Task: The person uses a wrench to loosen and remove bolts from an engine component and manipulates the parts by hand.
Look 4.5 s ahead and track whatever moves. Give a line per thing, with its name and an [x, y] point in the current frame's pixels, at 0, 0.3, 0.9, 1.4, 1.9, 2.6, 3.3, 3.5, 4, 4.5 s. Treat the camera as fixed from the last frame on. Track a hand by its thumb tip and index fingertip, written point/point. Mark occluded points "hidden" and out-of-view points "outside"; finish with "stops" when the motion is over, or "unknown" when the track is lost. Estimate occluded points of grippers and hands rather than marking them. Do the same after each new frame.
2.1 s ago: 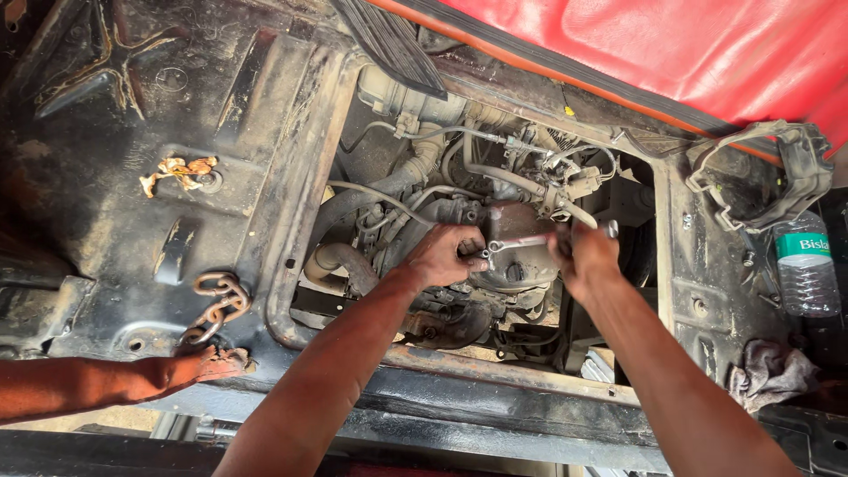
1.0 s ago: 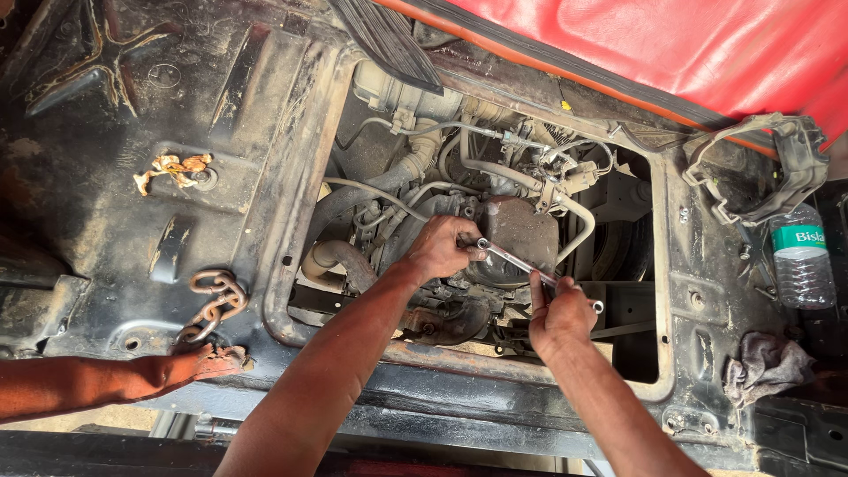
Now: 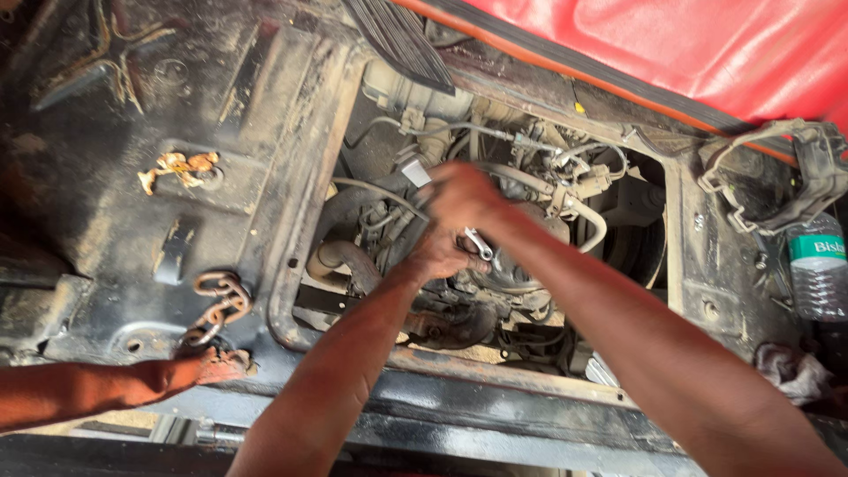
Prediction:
silver double-ended ring wrench: [450, 212] [431, 260] [436, 270] [432, 264] [459, 294] [502, 317] [499, 317] [499, 307] [538, 253] [527, 228]
left hand: [484, 268]/[472, 250] [476, 272]/[471, 256] [475, 265]/[483, 252] [454, 262]/[456, 243] [472, 238]/[470, 240] [479, 249]/[478, 243] [481, 251]/[484, 241] [478, 249]/[486, 242] [472, 255]/[484, 250] [474, 257]/[479, 252]
right hand: [432, 198]/[428, 190] [419, 285]/[401, 274] [455, 262]/[440, 257] [485, 253]/[472, 252] [469, 237]/[459, 256] [486, 264]/[475, 280] [488, 286]/[479, 306] [504, 311]/[492, 324] [547, 259]/[544, 251] [500, 230]/[505, 237]

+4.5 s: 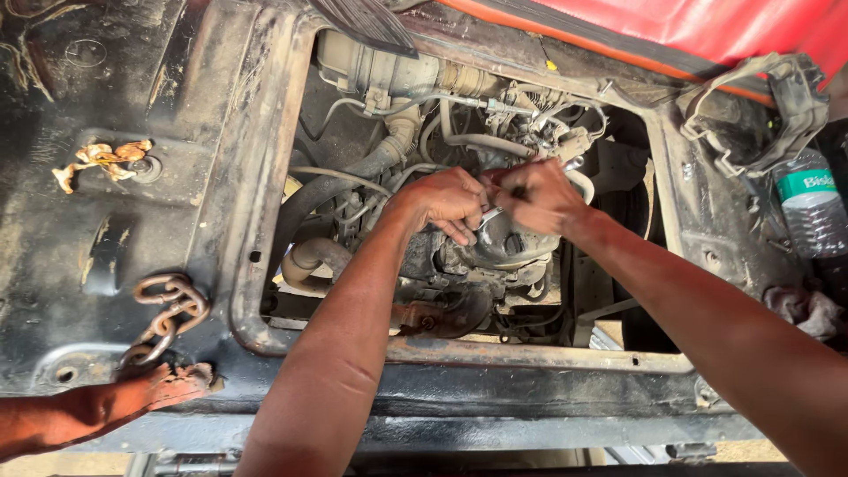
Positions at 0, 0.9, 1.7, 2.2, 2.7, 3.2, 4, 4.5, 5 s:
silver double-ended ring wrench: [529, 189] [543, 230] [543, 248] [534, 282] [522, 177] [552, 261] [497, 292] [547, 258] [540, 209]
right hand: [498, 195]/[503, 204] [514, 221]/[523, 220] [521, 231]/[516, 240] [503, 250]/[497, 268] [525, 211]/[492, 200] [535, 219]/[523, 221] [478, 230]/[470, 251] [516, 245]/[488, 232] [538, 222]/[507, 217]

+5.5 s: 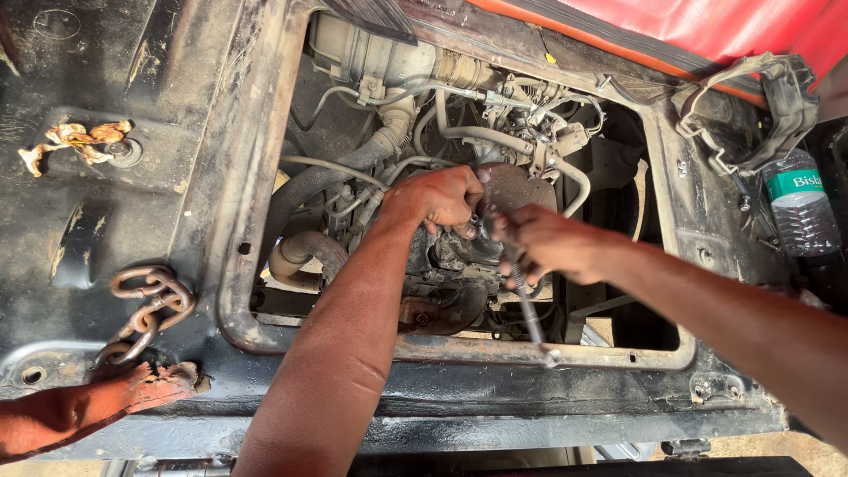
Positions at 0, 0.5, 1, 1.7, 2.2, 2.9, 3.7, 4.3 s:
silver double-ended ring wrench: [519, 282] [501, 286] [545, 220] [465, 295] [486, 291] [530, 189] [469, 286] [539, 254]
right hand: [499, 227]/[489, 247] [483, 239]/[472, 253] [538, 227]/[511, 214] [472, 232]/[464, 255] [481, 243]/[462, 250] [506, 209]/[476, 195] [464, 222]/[453, 240] [513, 244]/[498, 242]

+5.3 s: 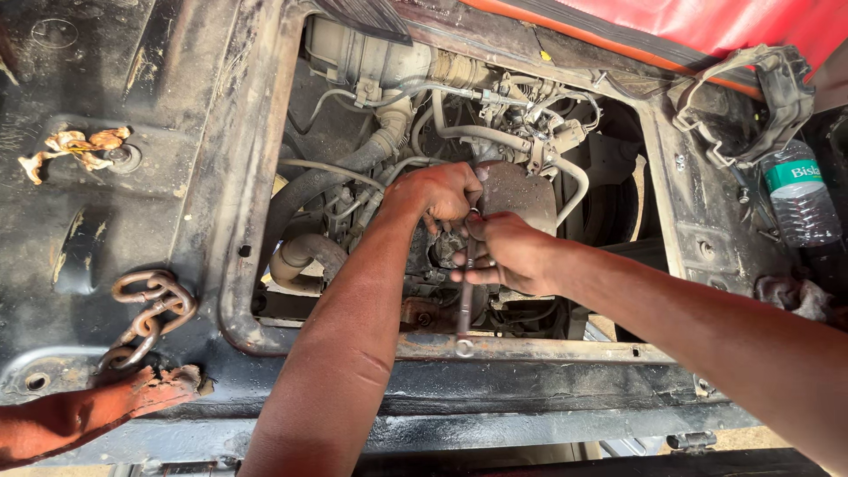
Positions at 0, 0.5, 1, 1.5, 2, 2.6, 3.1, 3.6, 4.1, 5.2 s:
silver double-ended ring wrench: [468, 280] [542, 250] [534, 185] [477, 285] [541, 218] [548, 252] [501, 287] [540, 196] [531, 260] [514, 154]
left hand: [463, 218]/[465, 220] [467, 227]/[472, 213] [470, 230]/[475, 207] [463, 218]/[464, 216] [470, 231]/[478, 211] [475, 232]/[468, 221] [467, 227]/[468, 222] stops
right hand: [471, 221]/[462, 242] [512, 237]/[487, 224] [537, 203]/[492, 198] [480, 219]/[466, 241] [527, 231]/[484, 219] [499, 200]/[495, 221] [474, 212]/[472, 245] [516, 219]/[501, 214] [493, 191]/[492, 229] [530, 208]/[491, 199]

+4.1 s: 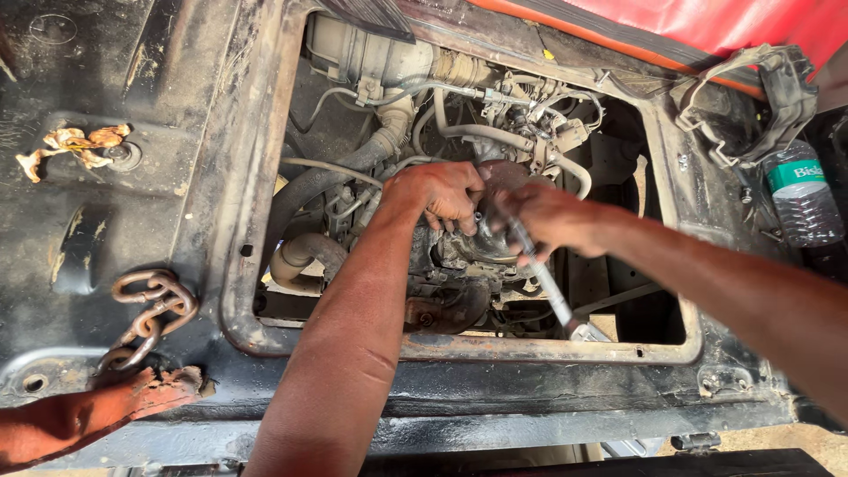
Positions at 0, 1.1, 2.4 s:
silver double-ended ring wrench: [534, 262] [516, 154] [512, 282]
right hand: [495, 192]/[494, 231] [532, 209]/[493, 200] [475, 207]/[473, 238]

